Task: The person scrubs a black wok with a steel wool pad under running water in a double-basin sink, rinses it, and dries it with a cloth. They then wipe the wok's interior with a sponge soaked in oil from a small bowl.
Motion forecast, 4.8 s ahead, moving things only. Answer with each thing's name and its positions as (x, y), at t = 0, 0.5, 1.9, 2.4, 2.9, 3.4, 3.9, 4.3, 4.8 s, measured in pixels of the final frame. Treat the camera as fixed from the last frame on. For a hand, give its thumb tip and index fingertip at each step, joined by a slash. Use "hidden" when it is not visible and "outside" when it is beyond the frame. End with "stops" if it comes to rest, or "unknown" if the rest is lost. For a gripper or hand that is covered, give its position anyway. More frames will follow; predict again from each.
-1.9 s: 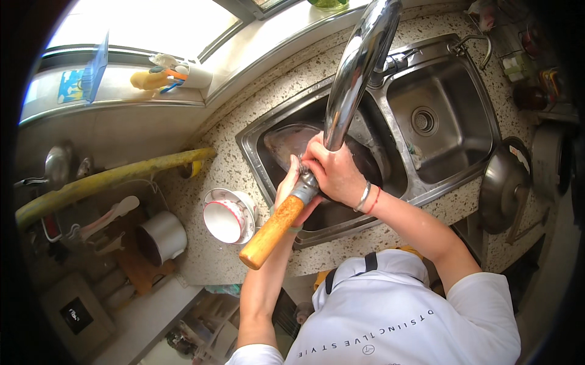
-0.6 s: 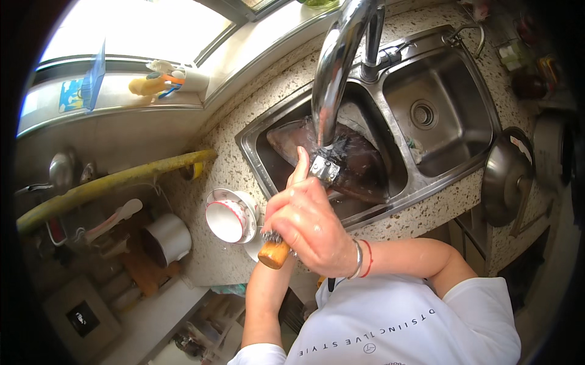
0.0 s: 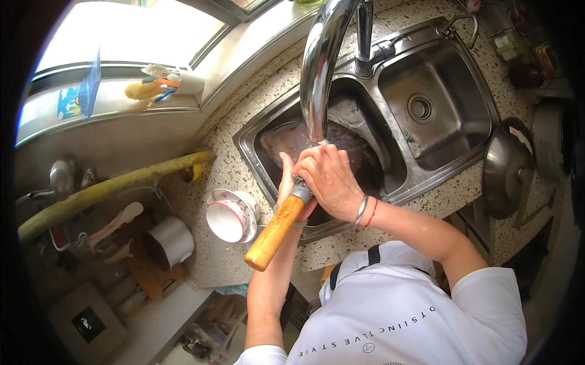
steel wool pad: (299, 179) (310, 173) (355, 180) (317, 189) (307, 174) (312, 153) (317, 162) (322, 169) (325, 176)
left hand: (283, 153)/(315, 152) (282, 158)/(318, 156) (256, 156)/(283, 149) (257, 156)/(285, 151) (267, 155)/(300, 152) (283, 152)/(311, 149) (295, 148)/(325, 148) (294, 150)/(328, 150) (294, 158)/(327, 154)
right hand: (302, 173)/(301, 163) (313, 175)/(312, 170) (361, 190)/(352, 169) (330, 189)/(317, 171) (305, 180)/(302, 172) (318, 154)/(318, 149) (323, 156)/(324, 151) (328, 168)/(329, 164) (323, 179)/(322, 176)

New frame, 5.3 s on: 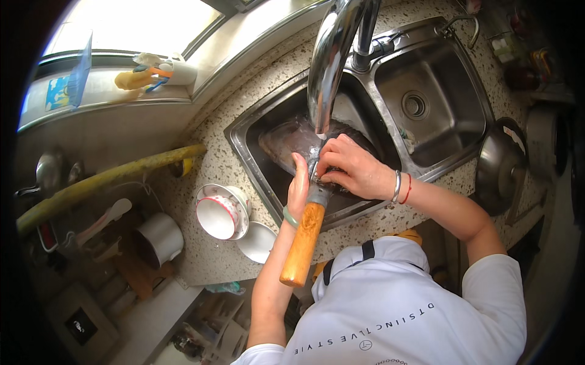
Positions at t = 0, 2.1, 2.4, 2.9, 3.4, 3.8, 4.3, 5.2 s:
black wok with wooden handle: (317, 151) (319, 152) (322, 152) (322, 152) (321, 153) (325, 152) (321, 155) (315, 168)
left hand: (291, 153)/(325, 148) (295, 161)/(328, 161) (298, 162)/(328, 161) (296, 163)/(325, 160) (293, 163)/(326, 162) (295, 162)/(322, 152) (292, 163)/(320, 155) (263, 176)/(294, 165)
right hand: (327, 179)/(326, 172) (339, 190)/(336, 186) (333, 188)/(330, 182) (321, 185)/(319, 180) (337, 191)/(336, 187) (323, 183)/(316, 169) (317, 149)/(316, 142) (343, 184)/(334, 164)

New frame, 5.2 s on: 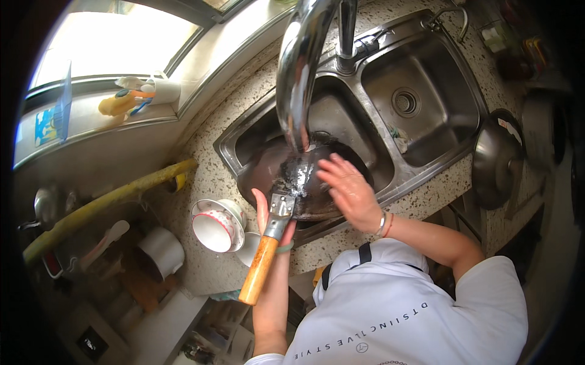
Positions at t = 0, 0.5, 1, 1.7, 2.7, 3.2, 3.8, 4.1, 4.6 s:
black wok with wooden handle: (305, 176) (302, 168) (307, 165) (302, 171) (299, 174) (303, 160) stops
steel wool pad: hidden hidden hidden hidden (306, 138) (349, 170) (326, 183) (311, 186) (305, 189)
left hand: (254, 188)/(284, 175) (243, 175)/(267, 163) (239, 168)/(261, 154) (238, 174)/(258, 162) (274, 201)/(289, 179) (262, 166)/(291, 148) (265, 172)/(292, 151) (263, 172)/(291, 153) (261, 178)/(288, 159)
right hand: (335, 191)/(324, 172) (331, 129)/(328, 136) (278, 184)/(271, 164) (306, 126)/(305, 131) (311, 136)/(311, 132) (343, 178)/(343, 160) (332, 191)/(329, 180) (318, 194)/(315, 186) (315, 199)/(312, 192)

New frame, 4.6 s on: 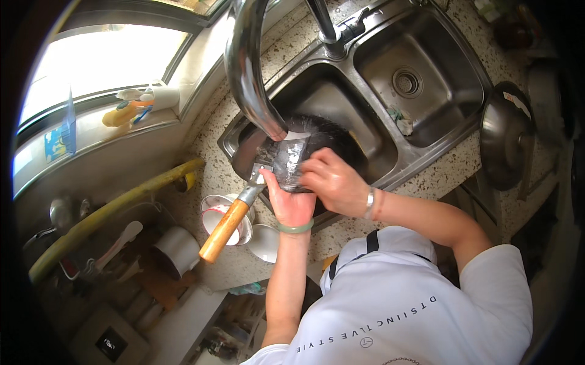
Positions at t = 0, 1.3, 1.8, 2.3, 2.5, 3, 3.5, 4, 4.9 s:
steel wool pad: (303, 178) (334, 160) (329, 162) (298, 167) (333, 168) (331, 175) (320, 185) (291, 185) (349, 179)
left hand: (260, 171)/(285, 150) (260, 158)/(284, 133) (258, 159)/(284, 134) (253, 160)/(281, 137) (257, 158)/(281, 134) (255, 167)/(285, 139) (261, 159)/(283, 143) (257, 160)/(283, 149) (255, 163)/(283, 145)
right hand: (314, 187)/(310, 181) (341, 165)/(345, 161) (339, 167)/(341, 164) (304, 172)/(306, 167) (341, 172)/(343, 169) (339, 183)/(340, 179) (330, 194)/(329, 186) (305, 193)/(300, 189) (356, 186)/(356, 185)

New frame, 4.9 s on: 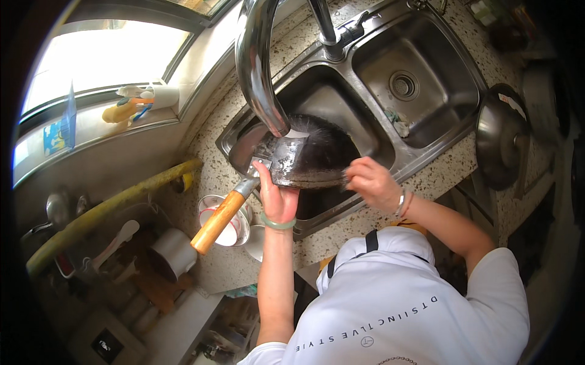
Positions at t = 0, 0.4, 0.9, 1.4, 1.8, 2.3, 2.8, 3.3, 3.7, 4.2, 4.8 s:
black wok with wooden handle: (297, 153) (298, 150) (298, 159) (289, 166) (294, 166) (298, 162) (324, 167) (330, 158) (331, 166) (330, 150) (297, 157)
steel wool pad: (346, 179) (288, 178) hidden hidden hidden hidden hidden hidden hidden hidden hidden
left hand: (253, 162)/(282, 145) (254, 164)/(279, 146) (261, 170)/(277, 153) (263, 181)/(279, 164) (266, 183)/(281, 169) (288, 177)/(292, 165) (330, 185)/(327, 176) (353, 213)/(365, 189) (328, 229)/(338, 215) (288, 196)/(258, 190) (284, 219)/(274, 204)
right hand: (354, 186)/(354, 185) (298, 190)/(288, 176) (315, 114)/(313, 120) (316, 176)/(310, 155) (319, 120)/(318, 119) (320, 111)/(318, 113) (357, 95)/(344, 103) (380, 121)/(373, 140) (385, 184)/(381, 184) (383, 189)/(379, 176) (366, 157)/(359, 154)

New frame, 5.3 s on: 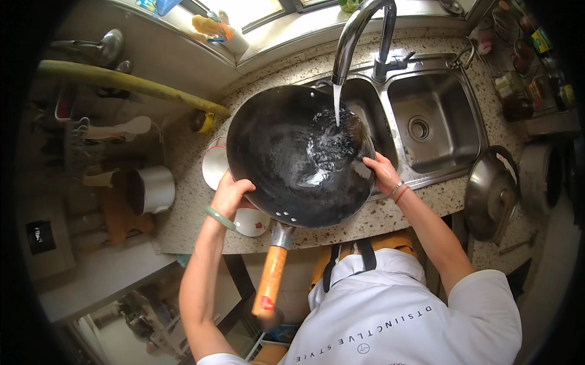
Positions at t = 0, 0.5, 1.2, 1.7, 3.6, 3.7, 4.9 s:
black wok with wooden handle: (301, 156) (349, 166) (294, 132) (275, 123) (260, 140) (261, 142) (256, 149)
white and green cloth: (407, 156) (407, 156) (407, 156) (407, 156) (397, 137) (390, 142) (358, 161)
left hand: (254, 184)/(255, 168) (288, 189)/(298, 185) (249, 170)/(246, 151) (237, 172)/(239, 145) (205, 177)/(208, 136) (205, 178)/(207, 138) (203, 182)/(201, 134)
right hand: (365, 158)/(360, 155) (413, 162)/(406, 158) (357, 149)/(353, 138) (330, 131)/(321, 131) (391, 123)/(382, 118) (385, 124)/(376, 120) (359, 140)/(354, 141)

